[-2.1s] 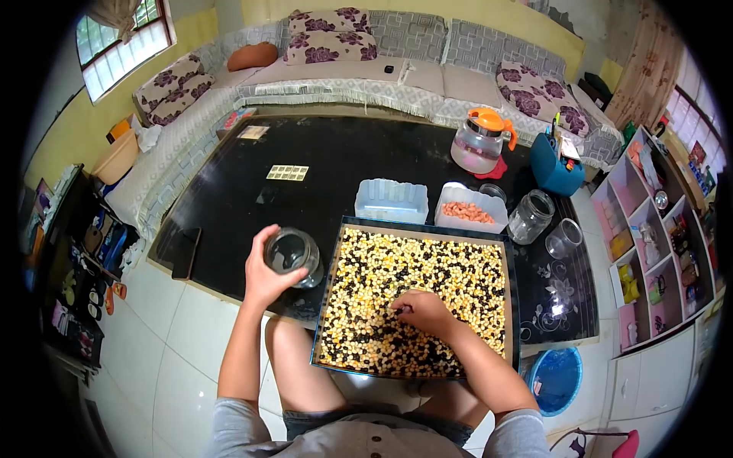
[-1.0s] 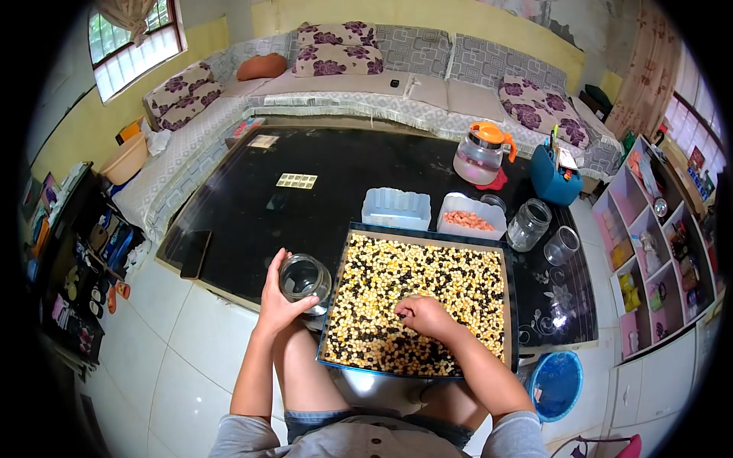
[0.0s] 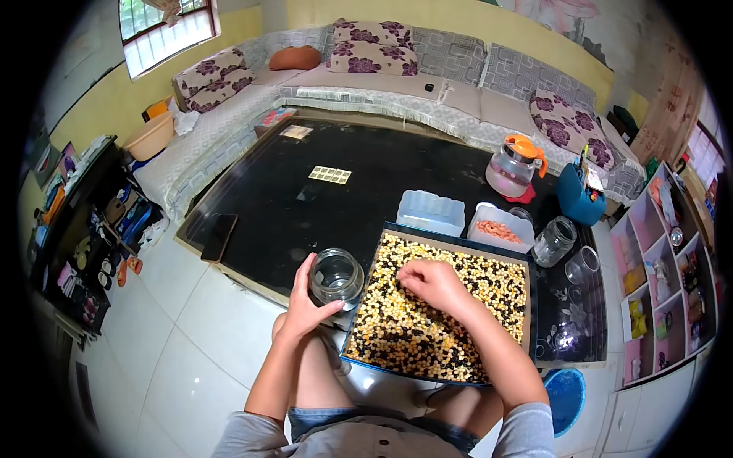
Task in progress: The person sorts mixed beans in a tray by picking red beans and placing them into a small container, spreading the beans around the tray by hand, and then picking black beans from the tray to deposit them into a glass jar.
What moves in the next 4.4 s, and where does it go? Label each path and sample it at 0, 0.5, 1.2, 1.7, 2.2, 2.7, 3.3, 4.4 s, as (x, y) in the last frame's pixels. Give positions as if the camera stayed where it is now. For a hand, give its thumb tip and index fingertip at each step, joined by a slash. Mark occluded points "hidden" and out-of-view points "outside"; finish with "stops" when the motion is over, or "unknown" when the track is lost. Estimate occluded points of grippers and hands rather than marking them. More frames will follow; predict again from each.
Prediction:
right hand: (402, 281)/(400, 277) (357, 258)/(351, 255) (401, 291)/(397, 283) (403, 292)/(401, 286) (403, 282)/(399, 282) (398, 286)/(393, 283) (387, 263)/(383, 260) (385, 293)/(381, 286)

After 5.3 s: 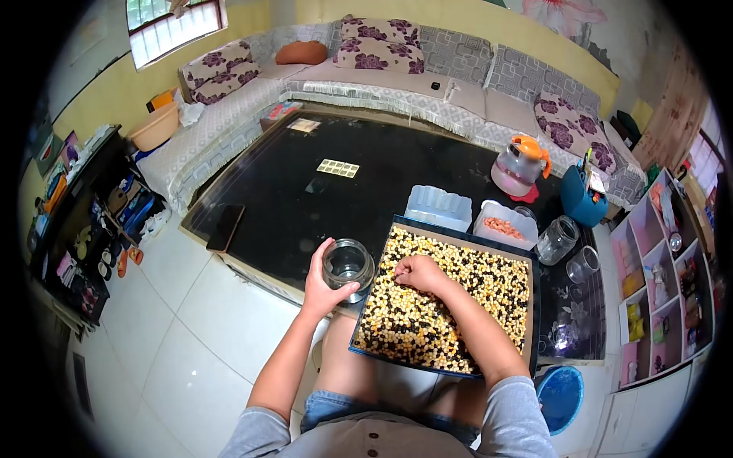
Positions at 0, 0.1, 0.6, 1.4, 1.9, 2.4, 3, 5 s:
right hand: (396, 281)/(397, 275) (397, 279)/(399, 274) (401, 269)/(398, 267) (413, 270)/(410, 266) (406, 279)/(403, 275) (403, 281)/(398, 277) (354, 250)/(347, 244) (404, 265)/(404, 266)

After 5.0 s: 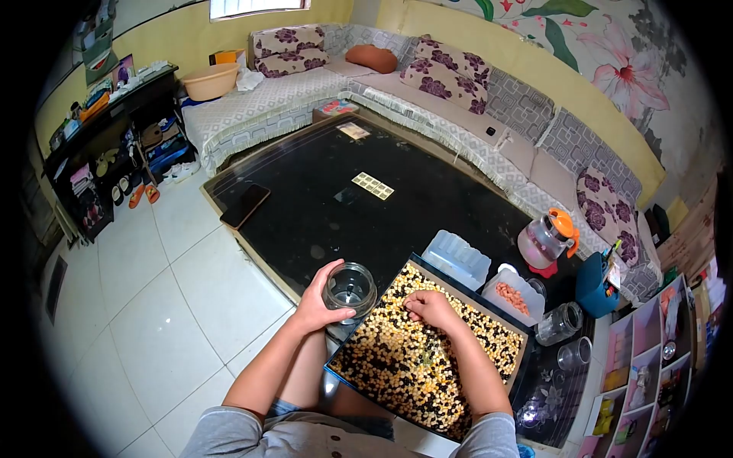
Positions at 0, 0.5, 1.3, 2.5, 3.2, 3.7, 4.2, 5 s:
right hand: (406, 304)/(405, 305) (367, 274)/(362, 263) (380, 331)/(376, 323) (391, 328)/(387, 323) (361, 282)/(357, 272) (381, 337)/(381, 328) (383, 339)/(378, 334) (389, 342)/(380, 336)

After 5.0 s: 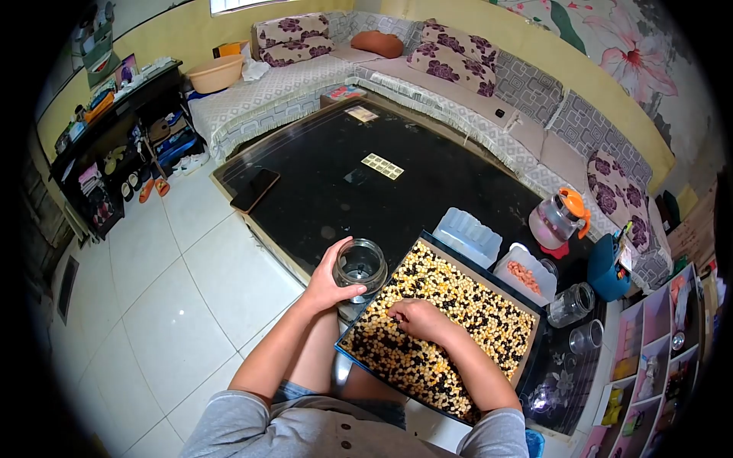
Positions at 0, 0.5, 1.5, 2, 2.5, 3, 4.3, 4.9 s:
right hand: (400, 320)/(391, 315) (399, 321)/(395, 318) (371, 258)/(370, 250) (390, 343)/(382, 333) (392, 343)/(384, 334) (398, 330)/(390, 322) (397, 321)/(389, 314) (384, 337)/(378, 328)

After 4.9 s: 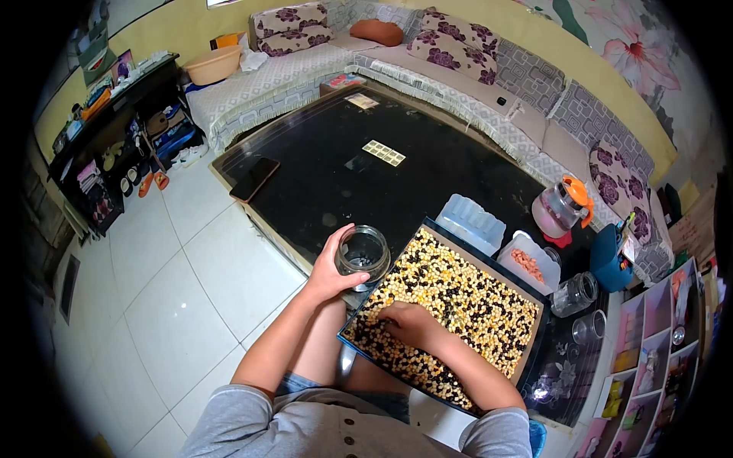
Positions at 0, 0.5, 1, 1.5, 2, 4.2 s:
right hand: (387, 326)/(381, 317) (392, 319)/(385, 315) (381, 247)/(375, 239) (395, 312)/(390, 306) (393, 318)/(388, 308) (399, 337)/(388, 325)

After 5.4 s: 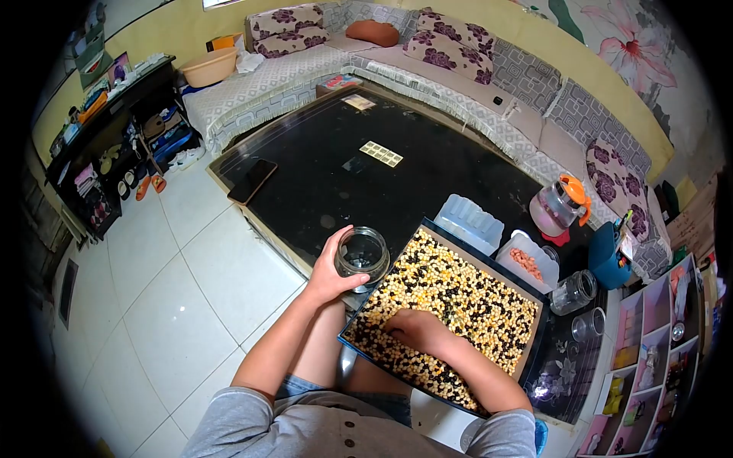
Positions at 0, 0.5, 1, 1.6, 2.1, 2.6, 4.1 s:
right hand: (395, 335)/(387, 328) (398, 327)/(393, 322) (371, 249)/(367, 241) (413, 305)/(410, 298) (413, 306)/(410, 303) (410, 317)/(406, 311) (392, 298)/(390, 292)

